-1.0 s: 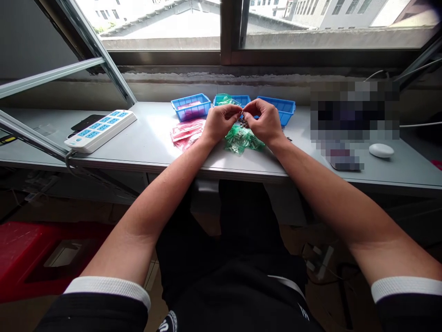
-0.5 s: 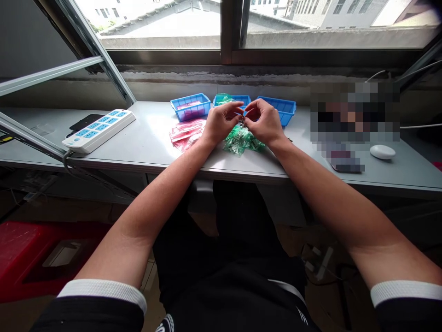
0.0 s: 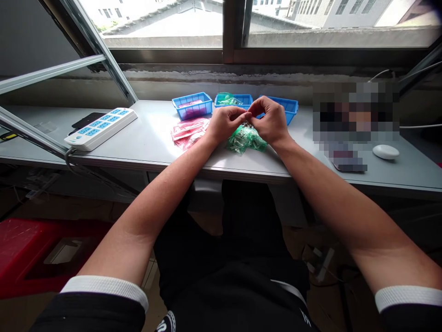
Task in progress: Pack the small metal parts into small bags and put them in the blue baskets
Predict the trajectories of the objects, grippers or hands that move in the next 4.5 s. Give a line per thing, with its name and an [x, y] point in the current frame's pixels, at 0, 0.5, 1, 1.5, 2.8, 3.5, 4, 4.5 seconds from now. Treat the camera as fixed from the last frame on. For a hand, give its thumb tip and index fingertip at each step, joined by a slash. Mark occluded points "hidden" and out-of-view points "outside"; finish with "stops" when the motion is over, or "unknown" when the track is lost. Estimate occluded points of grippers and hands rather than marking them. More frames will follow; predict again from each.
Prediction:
small green plastic bag: hidden hidden hidden [239, 132] [245, 106] [243, 108] [247, 111] [248, 112]
small metal part: [248, 116] [247, 114] [262, 99] hidden hidden hidden hidden hidden
left hand: [251, 114]/[249, 116] [244, 120]/[248, 114] [246, 119]/[248, 116] [244, 130]/[245, 126] [238, 111]/[243, 107] [237, 113]/[240, 96] [238, 112]/[243, 112] [239, 115]/[242, 112]
right hand: [243, 117]/[249, 115] [238, 123]/[248, 116] [258, 99]/[263, 99] [269, 99]/[272, 95] [244, 105]/[248, 106] [245, 115]/[253, 104] [247, 108]/[249, 109] [245, 111]/[252, 109]

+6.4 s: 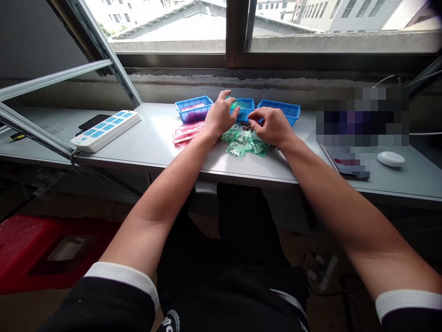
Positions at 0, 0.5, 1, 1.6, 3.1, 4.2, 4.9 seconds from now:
small metal part: hidden [247, 125] [249, 123] [251, 117] stops
left hand: [236, 111]/[237, 104] [242, 126]/[249, 124] [244, 121]/[250, 120] [245, 121]/[256, 113] [254, 119]/[251, 119] [258, 113]/[251, 116] [247, 122]/[251, 118]
right hand: [247, 126]/[246, 124] [250, 134]/[247, 133] [253, 126]/[252, 125] [249, 121]/[251, 115] [247, 123]/[249, 120] [243, 118]/[252, 116] [247, 121]/[252, 120]

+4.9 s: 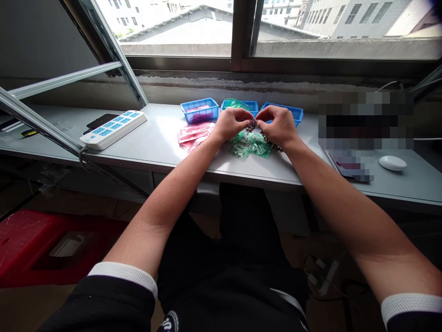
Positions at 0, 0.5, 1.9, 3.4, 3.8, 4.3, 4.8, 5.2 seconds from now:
small green plastic bag: hidden hidden hidden hidden [242, 121] [254, 111] [251, 116] [254, 112]
small metal part: [254, 121] [253, 117] [252, 120] [266, 109] hidden hidden hidden hidden
left hand: [251, 124]/[254, 120] [252, 118]/[253, 112] [255, 122]/[255, 113] [248, 131]/[252, 128] [255, 108]/[249, 102] [256, 118]/[250, 107] [245, 113]/[249, 109] [254, 108]/[252, 109]
right hand: [250, 123]/[255, 122] [250, 122]/[251, 119] [245, 125]/[250, 122] [258, 107]/[265, 109] [242, 127]/[246, 116] [253, 119]/[259, 110] [257, 116]/[256, 115] [258, 117]/[264, 107]

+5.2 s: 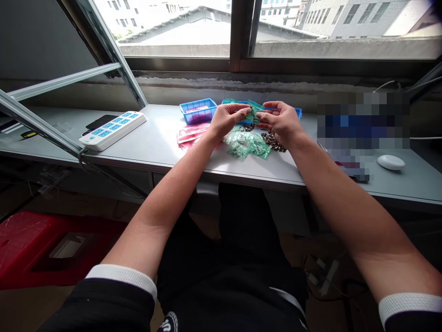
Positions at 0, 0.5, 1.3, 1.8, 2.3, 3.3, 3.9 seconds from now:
small green plastic bag: [253, 112] [255, 114] [253, 111] [252, 110] [254, 109] [242, 109] hidden
left hand: [253, 108]/[251, 109] [251, 116]/[249, 113] [252, 113]/[247, 107] [244, 114]/[248, 111] [249, 118]/[249, 101] [240, 127]/[245, 113] [244, 126]/[245, 108]
right hand: [257, 117]/[263, 107] [253, 115]/[258, 111] [253, 117]/[262, 105] [255, 112]/[258, 113] [253, 118]/[262, 106] [259, 118]/[255, 117] [261, 119]/[254, 117]

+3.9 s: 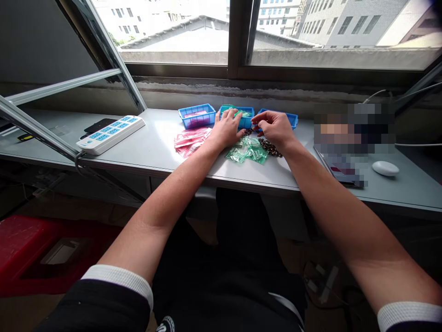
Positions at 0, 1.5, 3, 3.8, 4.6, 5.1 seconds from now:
small metal part: hidden [246, 131] [249, 121] [249, 124] [249, 125] [252, 121]
left hand: [242, 131]/[242, 113] [240, 124]/[247, 120] [253, 121]/[249, 117] [248, 128]/[251, 117] [254, 126]/[249, 117] [250, 125]/[250, 111]
right hand: [258, 125]/[251, 123] [253, 133]/[247, 132] [250, 125]/[249, 122] [248, 130]/[249, 124] [243, 127]/[248, 125] [245, 125]/[248, 122]

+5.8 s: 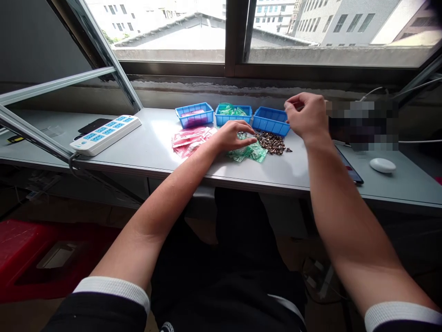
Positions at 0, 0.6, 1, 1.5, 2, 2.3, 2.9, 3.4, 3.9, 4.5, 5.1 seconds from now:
pile of small metal parts: [271, 144] [268, 140] [254, 136] stops
left hand: [257, 142]/[258, 137] [257, 142]/[258, 137] [246, 134]/[253, 130] [246, 128]/[250, 123] [246, 126]/[247, 124] [240, 126]/[247, 122] [251, 117]/[244, 127] [243, 122]/[249, 117] [244, 124]/[247, 116] [245, 116]/[248, 118] [245, 125]/[247, 116]
right hand: [248, 125]/[261, 106] [260, 156]/[277, 146] [248, 144]/[254, 135] [247, 125]/[248, 120] [237, 120]/[249, 119] [235, 117]/[249, 120] [238, 120]/[247, 119] [241, 117]/[249, 118] [238, 121]/[248, 120] [239, 123]/[246, 118] [238, 124]/[245, 123]

